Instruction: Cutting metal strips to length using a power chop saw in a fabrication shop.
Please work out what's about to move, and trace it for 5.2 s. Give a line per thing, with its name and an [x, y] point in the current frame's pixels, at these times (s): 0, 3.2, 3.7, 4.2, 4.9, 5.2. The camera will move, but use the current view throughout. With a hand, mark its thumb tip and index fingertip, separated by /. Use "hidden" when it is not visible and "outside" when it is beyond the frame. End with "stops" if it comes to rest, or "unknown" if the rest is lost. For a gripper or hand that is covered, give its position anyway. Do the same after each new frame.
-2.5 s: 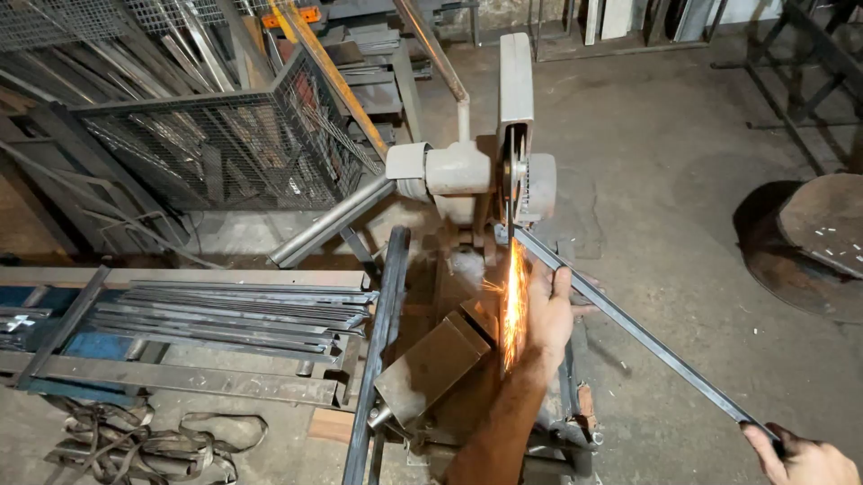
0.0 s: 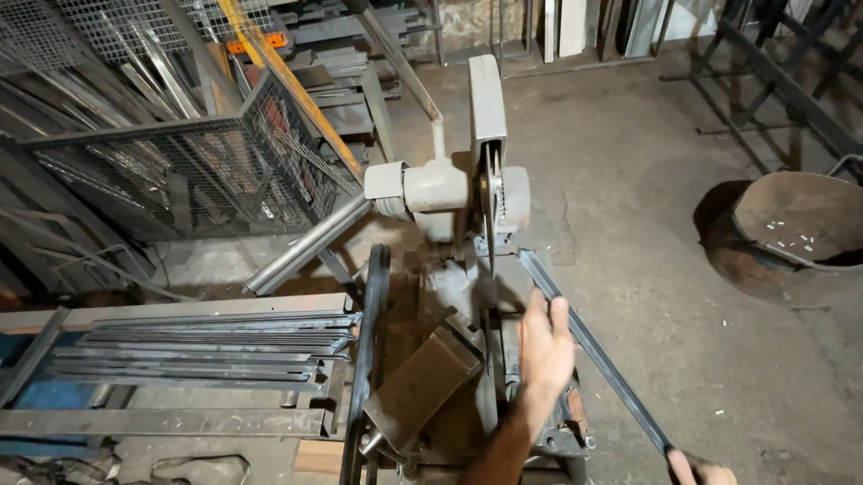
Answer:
dark steel angle strip: [610, 375] [681, 431] [679, 431] [635, 396] [595, 343] [591, 338]
left hand: [559, 298]/[561, 301] [614, 350]/[584, 331] [608, 351]/[595, 338] [598, 354]/[596, 336] [531, 281]/[550, 285] [523, 280]/[541, 282]
right hand: [674, 451]/[678, 452] [609, 415]/[583, 378] unknown

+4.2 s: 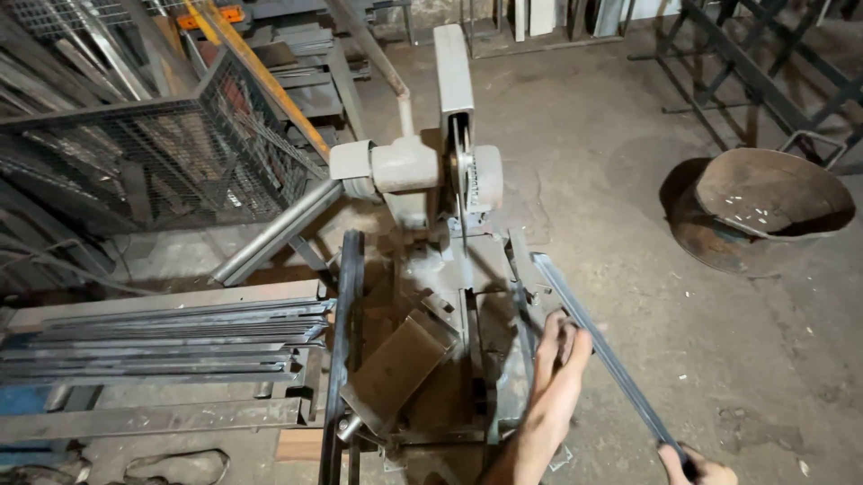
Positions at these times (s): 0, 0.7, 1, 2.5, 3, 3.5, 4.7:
dark steel angle strip: [615, 369] [576, 320] [571, 316] [575, 332] [609, 374] [605, 363] [547, 316]
left hand: [580, 331]/[578, 314] [512, 262]/[530, 265] [504, 261]/[522, 263] [504, 271]/[519, 271] [597, 336]/[595, 333] [554, 295]/[562, 304] [508, 251]/[524, 270]
right hand: [662, 443]/[675, 441] [626, 371]/[641, 383] [624, 366]/[641, 374] [627, 386]/[645, 394] [660, 447]/[671, 461] [655, 430]/[665, 445] [586, 383]/[603, 401]

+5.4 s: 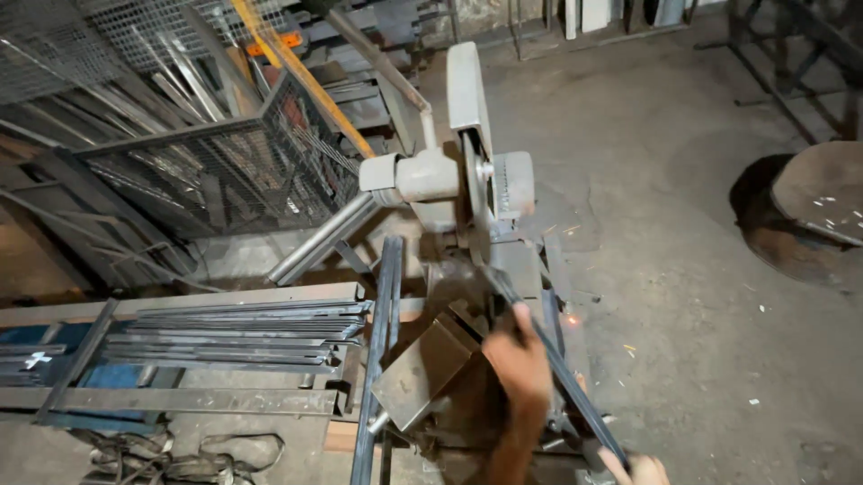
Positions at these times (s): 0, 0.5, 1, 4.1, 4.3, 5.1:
dark steel angle strip: [561, 375] [608, 430] [595, 388] outside [551, 471] [574, 473]
left hand: [521, 303]/[524, 319] [597, 362]/[589, 363] [556, 352]/[571, 351] [512, 412]/[543, 427] [499, 379]/[517, 374] [505, 318]/[521, 325]

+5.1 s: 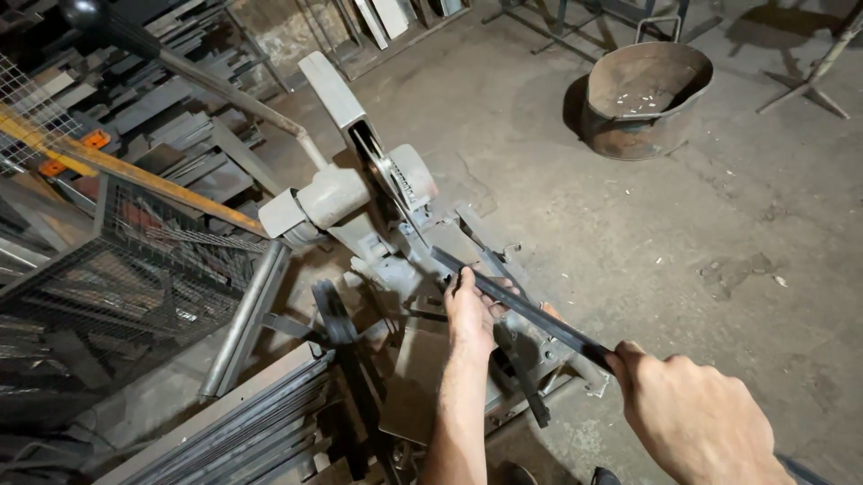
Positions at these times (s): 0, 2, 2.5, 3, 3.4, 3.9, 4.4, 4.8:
dark steel angle strip: [587, 348] [581, 388] [560, 419] [480, 371] [333, 375] [345, 439] [351, 457] [359, 458]
left hand: [464, 268]/[479, 268] [550, 334]/[556, 322] [560, 361]/[555, 329] [394, 326]/[399, 316] [423, 397]/[416, 386] [304, 477]/[298, 466] outside outside

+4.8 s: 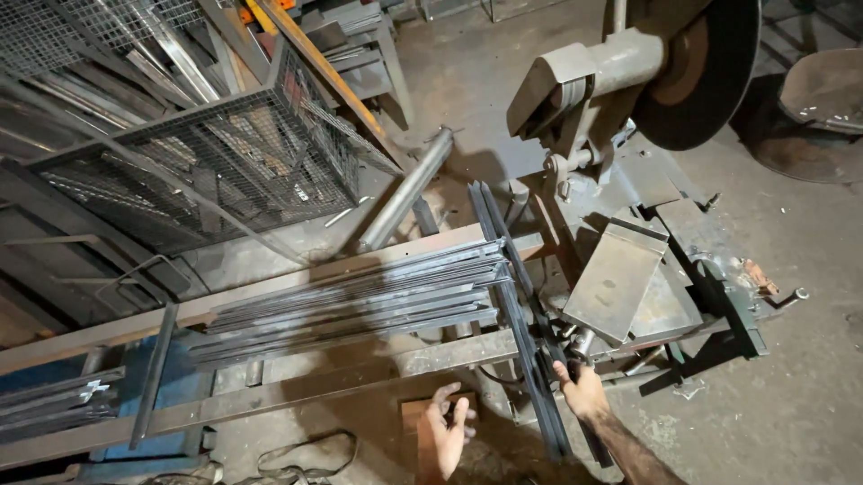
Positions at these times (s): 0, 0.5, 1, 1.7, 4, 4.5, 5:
dark steel angle strip: [345, 341] [345, 341] [347, 336] [359, 307] [560, 284] [541, 339] [536, 327]
left hand: [464, 400]/[459, 385] [463, 406]/[458, 391] [425, 348]/[425, 334] [414, 289]/[401, 273] [538, 261]/[543, 270] [482, 459]/[482, 454] [591, 464]/[584, 461]
right hand: [556, 362]/[562, 365] [554, 360]/[568, 373] [563, 373]/[579, 384] [676, 440]/[690, 432] [666, 407]/[665, 424] [557, 370]/[559, 401] [549, 355]/[555, 376]

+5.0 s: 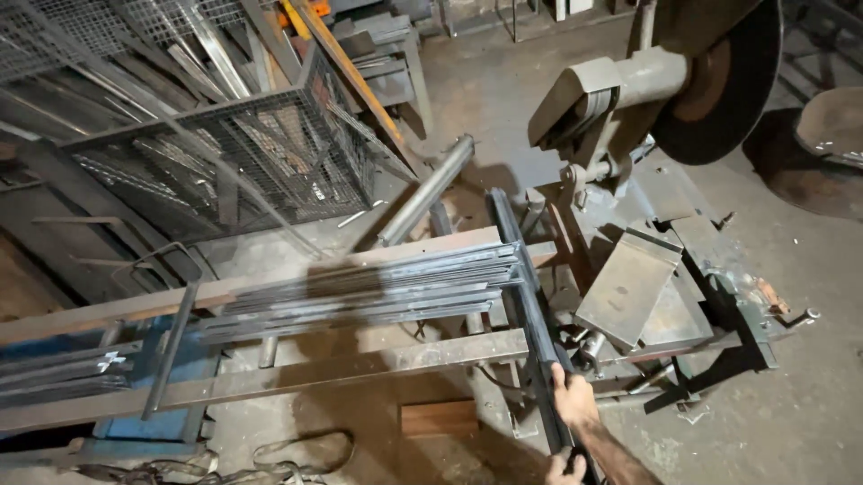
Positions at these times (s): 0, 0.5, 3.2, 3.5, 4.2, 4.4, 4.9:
dark steel angle strip: [542, 337] [535, 337] [536, 342] [531, 338] [533, 333] [538, 327] [507, 322]
left hand: [591, 477]/[584, 475] [571, 483]/[569, 483] unknown
right hand: [554, 364]/[559, 386] [545, 358]/[551, 384] [548, 417]/[561, 413] [554, 414]/[577, 400] [551, 412]/[569, 391] [556, 422]/[568, 404] [501, 326]/[517, 303]

